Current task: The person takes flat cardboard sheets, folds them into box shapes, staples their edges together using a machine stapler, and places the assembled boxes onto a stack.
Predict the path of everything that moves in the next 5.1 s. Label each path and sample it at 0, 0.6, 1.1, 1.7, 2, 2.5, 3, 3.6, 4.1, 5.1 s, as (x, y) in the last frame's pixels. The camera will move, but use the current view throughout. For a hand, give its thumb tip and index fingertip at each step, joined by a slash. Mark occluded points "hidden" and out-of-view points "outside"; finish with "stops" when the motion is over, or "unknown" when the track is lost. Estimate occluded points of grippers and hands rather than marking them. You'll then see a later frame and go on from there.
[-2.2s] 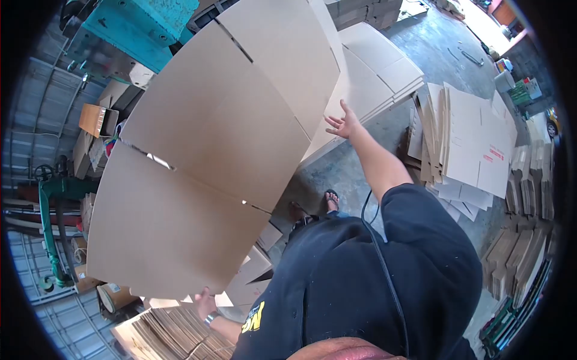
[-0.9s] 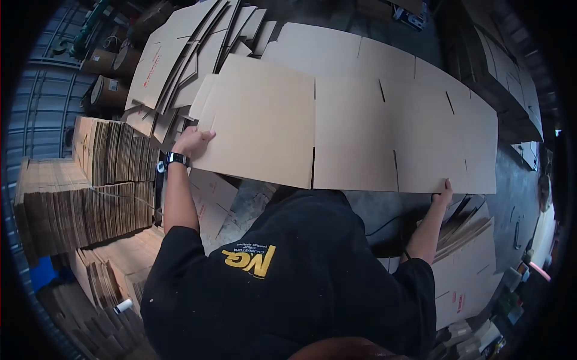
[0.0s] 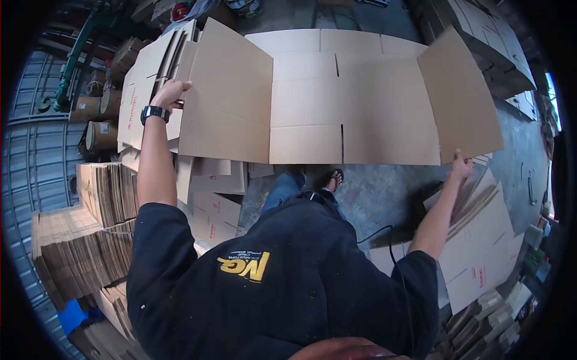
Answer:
slotted cardboard box sheet: (341, 103) (335, 100) (360, 68) (363, 51) (362, 52) (361, 46) (353, 57) (357, 57) (360, 53) (351, 27)
left hand: (190, 81)/(188, 84) (226, 86)/(227, 78) (275, 10)/(277, 3) (260, 14)/outside outside outside outside outside outside (256, 2)/outside
right hand: (460, 151)/(461, 150) (426, 140)/(422, 133) (380, 129)/(376, 108) (328, 93)/(330, 82) (286, 94)/(295, 81) (243, 113)/(250, 94) (245, 111)/(252, 100) (245, 116)/(251, 106) (254, 116)/(262, 102) (256, 81)/(257, 75)

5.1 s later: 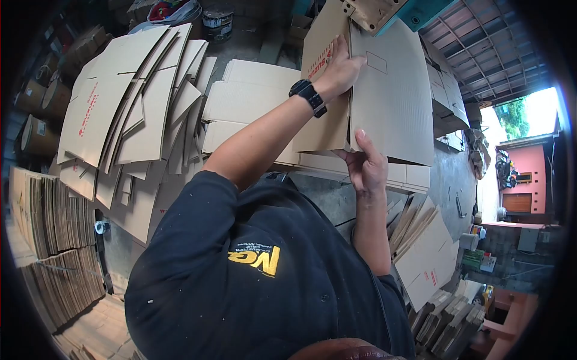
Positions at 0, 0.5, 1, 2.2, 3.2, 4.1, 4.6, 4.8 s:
slotted cardboard box sheet: (370, 90) (372, 78) (371, 63) (366, 208) (433, 252) stops
slotted cardboard box sheet: (252, 97) (252, 97) (252, 97) (252, 97) (252, 97) (330, 120) (351, 132) (368, 136)
left hand: (366, 61)/(341, 39) (363, 56)/(337, 36) (366, 60)/(345, 37) (409, 181)/(415, 181) (317, 183)/(317, 184) (224, 135)/(217, 145) (239, 138)/(226, 144) (257, 133)/(252, 137)
right hand: (360, 131)/(354, 125) (363, 102)/(356, 97) (365, 84)/(357, 80) (424, 308)/(420, 296) (416, 278)/(408, 280) (353, 244)/(350, 245) (367, 243)/(363, 244) (366, 242)/(362, 244)

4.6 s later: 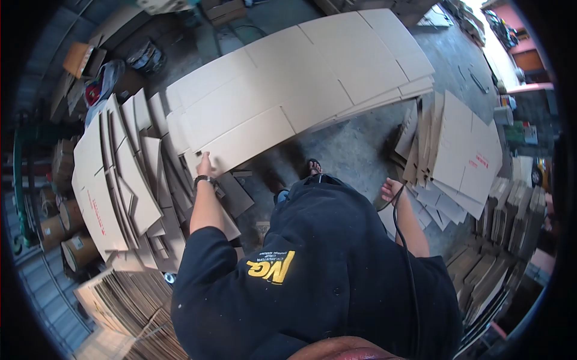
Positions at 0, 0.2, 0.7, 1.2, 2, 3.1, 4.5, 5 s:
slotted cardboard box sheet: (302, 81) (314, 78) (341, 80) (338, 70) (338, 84) (253, 86) (248, 89) (246, 87)
left hand: (210, 153)/(207, 162) (214, 146)/(213, 150) (174, 199)/(170, 202) (169, 137)/(151, 128) (219, 52)/(214, 48) (190, 29)/(190, 19) (193, 35)/(177, 33) (204, 51)/(187, 42)
right hand: (387, 178)/(385, 180) (388, 176)/(385, 179) (407, 110)/(407, 120) (407, 103)/(409, 101) (387, 93)/(370, 83) (266, 140)/(255, 128) (258, 146)/(247, 140) (266, 139)/(254, 134)

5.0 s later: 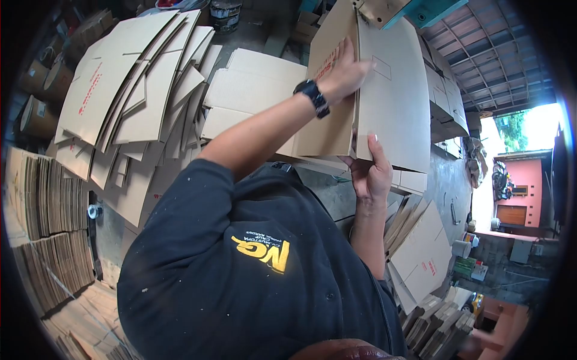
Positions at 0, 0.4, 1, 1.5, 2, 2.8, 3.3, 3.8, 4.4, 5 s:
slotted cardboard box sheet: (374, 99) (374, 84) (375, 70) (376, 58) (362, 82) (374, 211) (448, 273) (426, 257) stops
slotted cardboard box sheet: (257, 90) (257, 90) (257, 90) (257, 90) (257, 90) (257, 90) (257, 90) (320, 127) (343, 111) (370, 133)
left hand: (372, 58)/(348, 38) (372, 44)/(347, 27) (376, 44)/(348, 26) (373, 50)/(356, 28) (350, 29)/(341, 25) (443, 206)/(456, 211) (411, 214)/(411, 217) (236, 140)/(222, 137) (240, 116)/(236, 116) (247, 126)/(219, 106)
right hand: (374, 136)/(361, 128) (377, 111)/(368, 106) (378, 86)/(370, 80) (379, 67)/(371, 63) (396, 91)/(385, 84) (409, 317)/(406, 305) (419, 313)/(419, 310) (359, 265)/(356, 266) (353, 238)/(349, 239) (449, 145)/(451, 144)

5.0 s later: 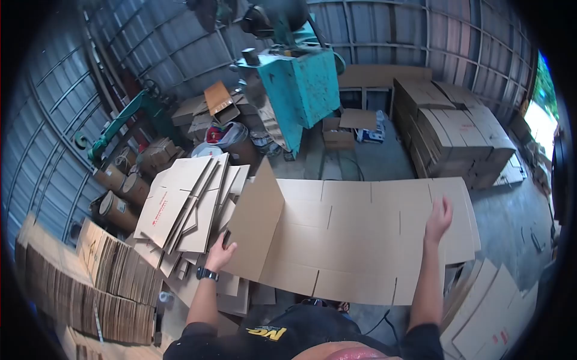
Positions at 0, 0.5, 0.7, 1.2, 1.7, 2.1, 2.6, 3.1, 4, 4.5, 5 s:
slotted cardboard box sheet: (334, 234) (322, 243) (328, 243) (374, 237) (362, 239) (328, 246) (305, 237) (292, 225) (292, 225) (285, 216) (282, 214)
left hand: (235, 245)/(222, 234) (234, 216)/(224, 212) (235, 213)/(229, 209) (245, 213)/(233, 198) (245, 210)/(236, 203) (255, 221)/(253, 211) (281, 187)/(281, 185) (287, 166)/(289, 159) (281, 167)/(293, 163) (286, 165)/(282, 156) (286, 166)/(281, 155)
right hand: (438, 204)/(444, 201) (232, 35)/(248, 23) (321, 211)/(323, 190) (433, 277)/(443, 289) (436, 291)/(428, 289) (393, 278)/(391, 273) (331, 267)/(330, 257) (292, 252)/(294, 238) (281, 248)/(283, 243) stops

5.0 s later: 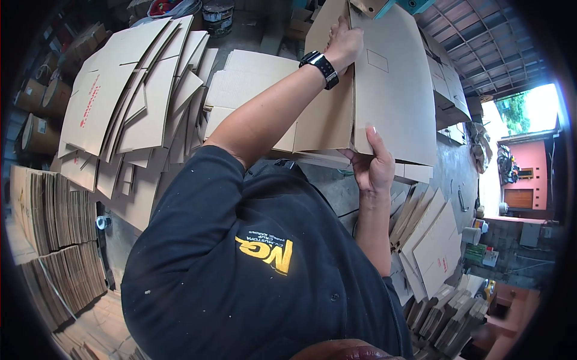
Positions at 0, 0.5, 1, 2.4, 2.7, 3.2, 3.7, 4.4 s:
slotted cardboard box sheet: (370, 85) (371, 79) (370, 74) (358, 97) (366, 135) (405, 201) (453, 260) (436, 249)
slotted cardboard box sheet: (248, 83) (248, 83) (248, 83) (248, 83) (248, 83) (248, 83) (248, 83) (310, 101)
left hand: (358, 32)/(338, 17) (364, 32)/(340, 19) (366, 45)/(341, 26) (315, 20)/(308, 20) (322, 42)/(332, 50) (496, 176)/(499, 188) (388, 183)/(389, 188) (220, 126)/(210, 132)
right hand: (372, 127)/(361, 120) (376, 107)/(367, 100) (377, 87)/(369, 81) (419, 122)/(406, 114) (446, 215)/(439, 199) (418, 315)/(418, 306) (440, 291)/(437, 288) (358, 242)/(355, 245)

